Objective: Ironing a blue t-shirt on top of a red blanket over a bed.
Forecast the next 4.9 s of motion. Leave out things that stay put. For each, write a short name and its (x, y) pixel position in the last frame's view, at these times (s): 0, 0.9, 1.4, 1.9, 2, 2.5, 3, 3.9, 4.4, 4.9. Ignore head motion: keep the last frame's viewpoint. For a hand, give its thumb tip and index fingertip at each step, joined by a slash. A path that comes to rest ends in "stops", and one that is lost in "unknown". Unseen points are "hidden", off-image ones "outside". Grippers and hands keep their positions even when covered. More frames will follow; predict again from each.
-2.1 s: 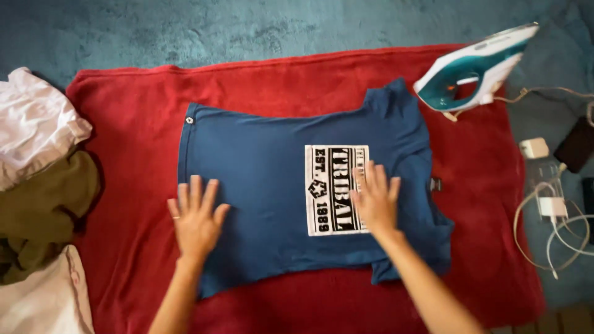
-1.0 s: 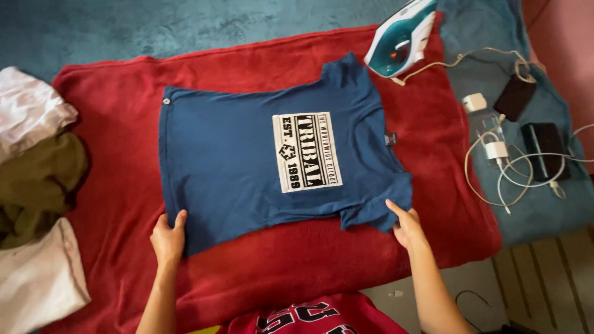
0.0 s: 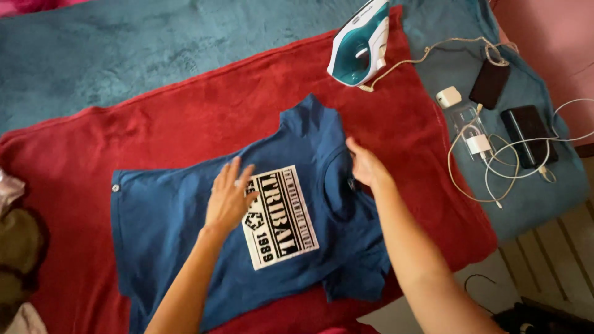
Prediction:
blue printed t-shirt: (249, 223) (256, 203) (260, 190) (263, 197) stops
white and teal iron: (360, 48) (360, 48) (360, 48) (360, 48) (360, 48) (340, 15) (309, 58) (300, 97) (300, 97) (292, 95)
left hand: (256, 193)/(246, 165) (285, 103)/(277, 96) (316, 96)/(300, 67) (313, 88)/(311, 61) (309, 86)/(304, 60) (349, 52)/(345, 29) (323, 37)/(310, 52) (322, 81)/(307, 89) (321, 85)/(309, 89) (316, 77)/(305, 79)
right hand: (354, 140)/(335, 150) (336, 102)/(341, 103) (344, 90)/(351, 94) (351, 98)/(357, 97) (361, 81)/(374, 72) (347, 29)/(364, 21) (352, 107)/(347, 98) (350, 119)/(356, 120) stops

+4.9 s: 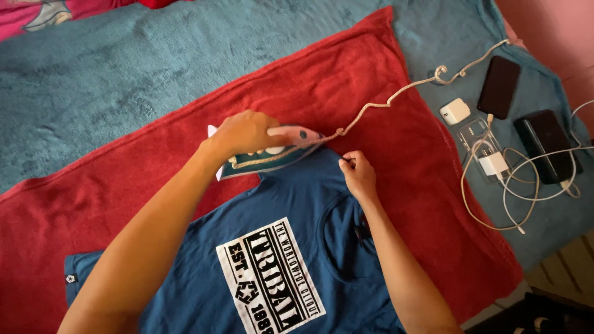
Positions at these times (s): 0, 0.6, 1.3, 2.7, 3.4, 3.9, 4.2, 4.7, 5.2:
white and teal iron: (263, 150) (245, 144) (272, 156) (273, 157) (267, 155) (254, 125) (286, 83) (321, 74) (324, 63)
left hand: (288, 140)/(275, 137) (269, 124)/(255, 132) (300, 150)/(280, 151) (286, 162)/(290, 142) (281, 159)/(279, 142) (275, 125)/(265, 99) (284, 90)/(270, 75) (306, 113)/(297, 100) (118, 241)/(106, 231)
right hand: (341, 160)/(347, 157) (341, 162)/(346, 157) (332, 164)/(336, 147) (341, 165)/(347, 165) (341, 165)/(347, 167) (342, 117)/(339, 118) (390, 61)/(385, 55) (386, 118)/(389, 115) (262, 180)/(245, 176)

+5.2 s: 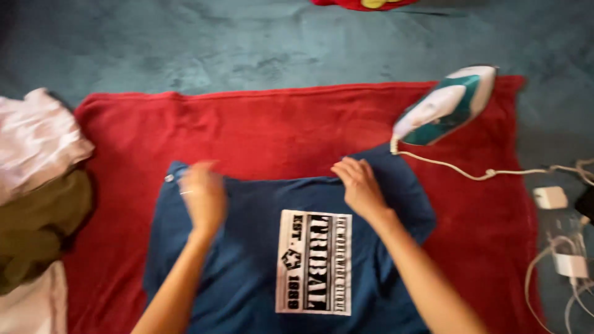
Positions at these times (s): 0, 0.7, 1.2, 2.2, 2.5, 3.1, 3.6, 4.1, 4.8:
blue printed t-shirt: (286, 260) (276, 261) (278, 253) (289, 246) (289, 246) (292, 254) (292, 245) stops
white and teal iron: (444, 107) (444, 107) (444, 107) (444, 107) (444, 107) (444, 107) (456, 91) (414, 169) (402, 221)
left hand: (217, 176)/(213, 164) (172, 171)/(158, 178) (161, 166)/(157, 160) (209, 238)/(192, 212) (209, 218)/(182, 202) (365, 167)/(361, 140) (436, 114)/(425, 104) (436, 160)/(423, 170) (436, 216)/(423, 226)
right hand: (348, 179)/(335, 169) (339, 173)/(343, 161) (354, 163)/(352, 155) (357, 206)/(369, 183) (430, 198)/(444, 191) (433, 192)/(435, 190) (483, 162)/(483, 153) (463, 190)/(486, 174) (432, 203)/(435, 203)

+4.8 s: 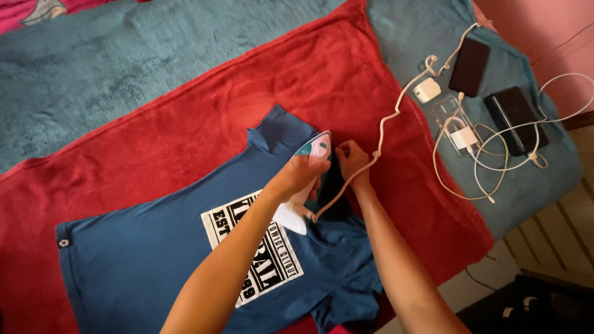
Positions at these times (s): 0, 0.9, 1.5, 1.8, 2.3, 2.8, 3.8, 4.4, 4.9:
white and teal iron: (306, 181) (305, 194) (284, 195) (266, 198) (265, 184) (227, 166) (298, 230) (313, 232) (315, 223)
left hand: (327, 165)/(322, 178) (330, 178)/(325, 191) (286, 167)/(295, 179) (258, 164)/(266, 174) (263, 154)/(270, 161) (225, 153)/(236, 147) (307, 211)/(314, 217) (320, 209)/(326, 217) (329, 199)/(331, 209)
right hand: (338, 149)/(341, 147) (342, 152)/(345, 146) (323, 153)/(313, 146) (309, 171)/(296, 155) (310, 174)/(297, 158) (311, 174)/(304, 162) (338, 204)/(343, 198) (347, 201)/(349, 197) (345, 199)/(346, 197)

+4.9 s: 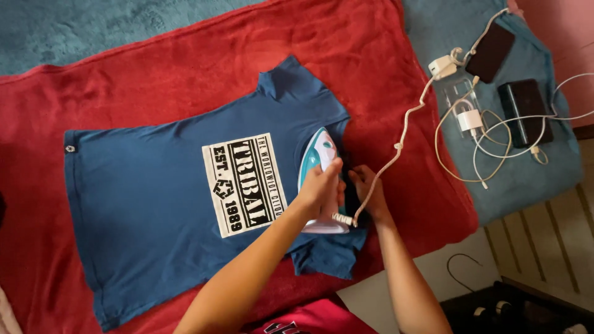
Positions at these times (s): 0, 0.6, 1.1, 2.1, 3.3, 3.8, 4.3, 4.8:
blue printed t-shirt: (218, 191) (218, 191) (218, 191) (215, 183) (260, 164) stops
white and teal iron: (322, 181) (329, 187) outside outside stops
left hand: (339, 162)/(338, 173) (348, 157)/(347, 168) (320, 26)/(314, 9) (330, 177)/(341, 170) (347, 176)/(351, 171) (175, 138)/(157, 114) (191, 128)/(176, 101) (262, 53)/(250, 22)
right hand: (352, 173)/(352, 172) (403, 155)/(390, 148) (378, 13)/(376, 2) (313, 88)/(316, 83) (350, 74)/(352, 59) (242, 124)/(238, 96) (243, 121)/(233, 94) (310, 45)/(313, 39)

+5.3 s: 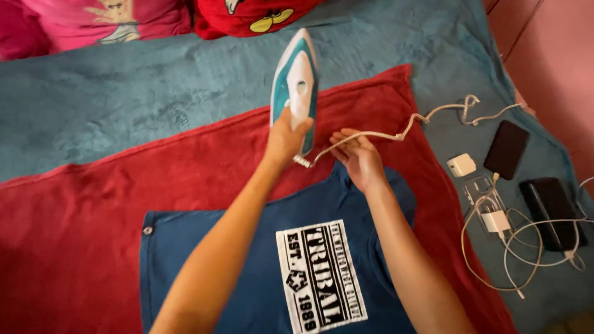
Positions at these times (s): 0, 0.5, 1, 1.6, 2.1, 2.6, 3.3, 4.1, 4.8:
white and teal iron: (295, 93) (210, 271) (232, 300) (295, 107) (317, 106) (320, 146) stops
red blanket: (223, 255) (223, 255) (223, 255) (223, 255) (223, 255) (223, 255) (223, 255) (195, 286) (190, 290)
left hand: (308, 120)/(295, 105) (228, 237)/(228, 249) (247, 262)/(249, 270) (310, 150)/(303, 130) (316, 146)/(306, 138) (338, 258)/(336, 226) (385, 302)/(392, 274) (430, 331)/(428, 287) outside
right hand: (350, 144)/(344, 130) (315, 203)/(312, 194) (313, 229)/(306, 215) (385, 125)/(384, 114) (375, 154)/(371, 146) (412, 211)/(421, 195) (409, 223)/(430, 206) (383, 223)/(380, 213) (366, 158)/(365, 143)

